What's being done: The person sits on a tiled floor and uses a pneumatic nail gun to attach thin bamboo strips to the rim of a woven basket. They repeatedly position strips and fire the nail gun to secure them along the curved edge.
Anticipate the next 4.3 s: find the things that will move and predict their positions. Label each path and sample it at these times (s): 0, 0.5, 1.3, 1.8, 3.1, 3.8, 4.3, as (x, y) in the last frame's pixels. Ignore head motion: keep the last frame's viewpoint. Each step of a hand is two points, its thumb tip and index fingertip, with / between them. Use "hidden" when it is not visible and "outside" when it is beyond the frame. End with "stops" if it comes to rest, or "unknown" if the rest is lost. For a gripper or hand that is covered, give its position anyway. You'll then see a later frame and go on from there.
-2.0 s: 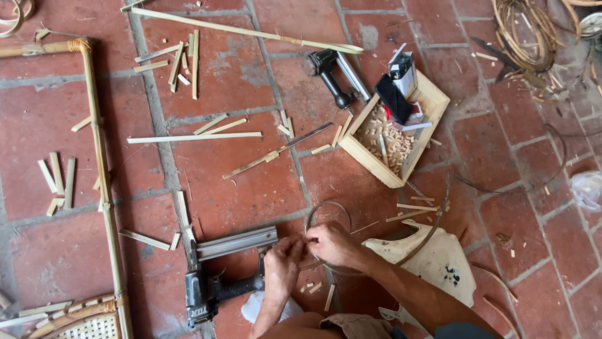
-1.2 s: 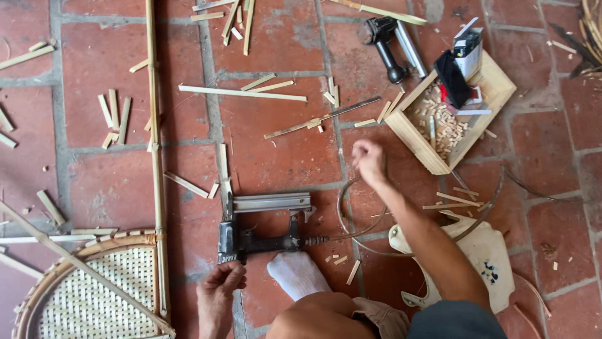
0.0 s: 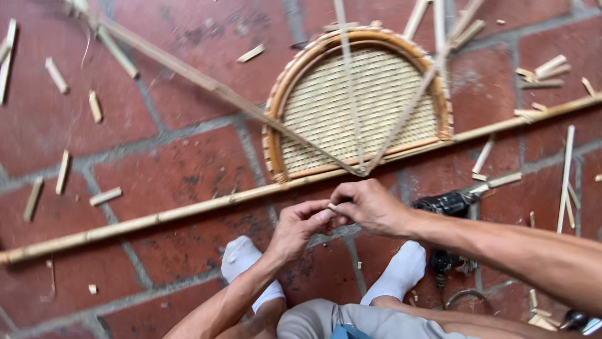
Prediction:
small short bamboo piece: (332, 207) (162, 167) (203, 154) (192, 155) (162, 175) (155, 181) (149, 194)
left hand: (326, 211)/(333, 202) (271, 186)/(267, 181) (275, 186)/(273, 182) (273, 185)/(272, 181) (278, 182)/(276, 181) (276, 182)/(271, 187) (274, 184)/(270, 187)
right hand: (333, 207)/(333, 208) (307, 201)/(298, 194) (311, 197)/(305, 191) (313, 197)/(306, 192) (295, 174)/(293, 172) (289, 173)/(293, 170) (283, 177)/(290, 173)

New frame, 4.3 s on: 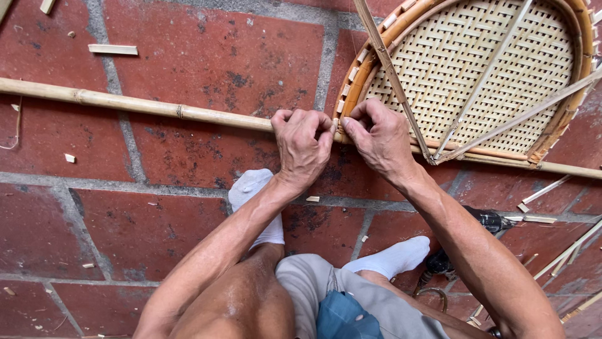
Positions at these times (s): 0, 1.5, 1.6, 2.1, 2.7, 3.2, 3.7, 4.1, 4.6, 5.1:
black pneumatic nail gun with air hose: (482, 226) (482, 226) (482, 226) (464, 226) outside (224, 96) (224, 93) (228, 97) (224, 95) (221, 101)
left hand: (332, 124)/(327, 126) (334, 136)/(335, 125) (335, 135)/(338, 125) (328, 141)/(334, 126) (341, 151)/(346, 126) (345, 149)/(345, 128) (346, 145)/(339, 134) (351, 150)/(340, 139) (336, 144)/(342, 115) (330, 137)/(344, 117)
right hand: (344, 120)/(353, 119) (347, 112)/(361, 115) (359, 114)/(370, 117) (440, 236)/(482, 226) outside (285, 122)/(290, 106) (290, 108)/(294, 105) (294, 107)/(301, 103) (295, 111)/(300, 106) (299, 120)/(299, 108)

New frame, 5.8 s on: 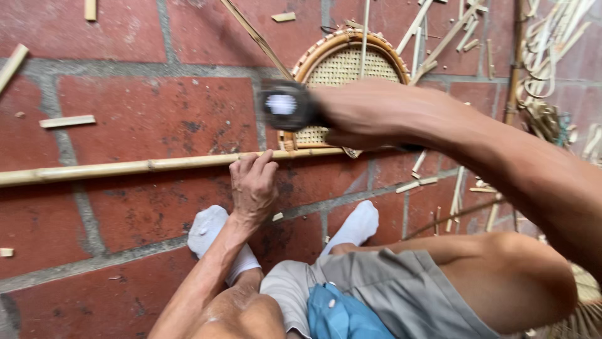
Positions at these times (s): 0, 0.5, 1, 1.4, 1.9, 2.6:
black pneumatic nail gun with air hose: (301, 107) (432, 212) (423, 232) (438, 227) stops
arched bamboo frame with woven half-round panel: (350, 75) (350, 75) (350, 75) (350, 75) (361, 108) (365, 119)
left hand: (270, 169)/(273, 163) (260, 164)/(277, 156) (261, 170)/(259, 152) (256, 164)/(252, 148) (240, 165)/(236, 146) (238, 166)/(227, 153)
right hand: (338, 138)/(333, 116) (421, 228)/(433, 207) (393, 237)/(423, 228) (401, 203)/(409, 198) (409, 147)/(403, 152) (411, 164)/(403, 172)

